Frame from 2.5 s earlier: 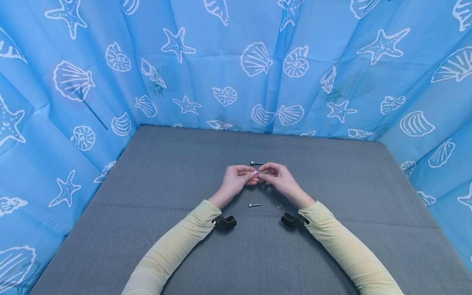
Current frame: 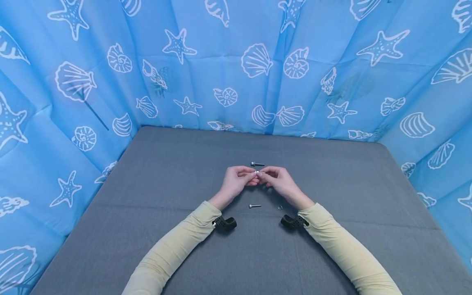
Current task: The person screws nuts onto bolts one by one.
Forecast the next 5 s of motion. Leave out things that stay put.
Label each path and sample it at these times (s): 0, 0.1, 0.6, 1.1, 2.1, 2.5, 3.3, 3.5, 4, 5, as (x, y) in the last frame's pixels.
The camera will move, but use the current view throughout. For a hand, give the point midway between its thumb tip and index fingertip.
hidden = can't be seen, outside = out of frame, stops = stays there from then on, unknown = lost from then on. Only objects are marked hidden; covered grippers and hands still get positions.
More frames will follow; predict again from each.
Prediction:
left hand: (261, 173) (261, 173) (261, 173) (262, 174) (261, 173) (261, 171) (258, 170) (258, 170) (259, 170) (257, 189)
right hand: (262, 174) (263, 174) (263, 174) (262, 174) (264, 174) (267, 172) (266, 171) (265, 170) (266, 169) (287, 189)

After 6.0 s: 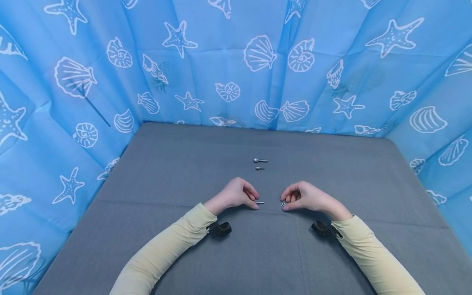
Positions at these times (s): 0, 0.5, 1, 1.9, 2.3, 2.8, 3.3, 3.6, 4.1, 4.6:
long silver bolt: (258, 202) (258, 202) (259, 202) (264, 174) (265, 166) stops
small silver hex nut: (283, 203) (283, 203) (283, 201) (272, 171) (270, 165) stops
left hand: (263, 203) (262, 204) (260, 204) (265, 176) (266, 167) stops
right hand: (288, 205) (288, 205) (289, 202) (277, 170) (276, 163) stops

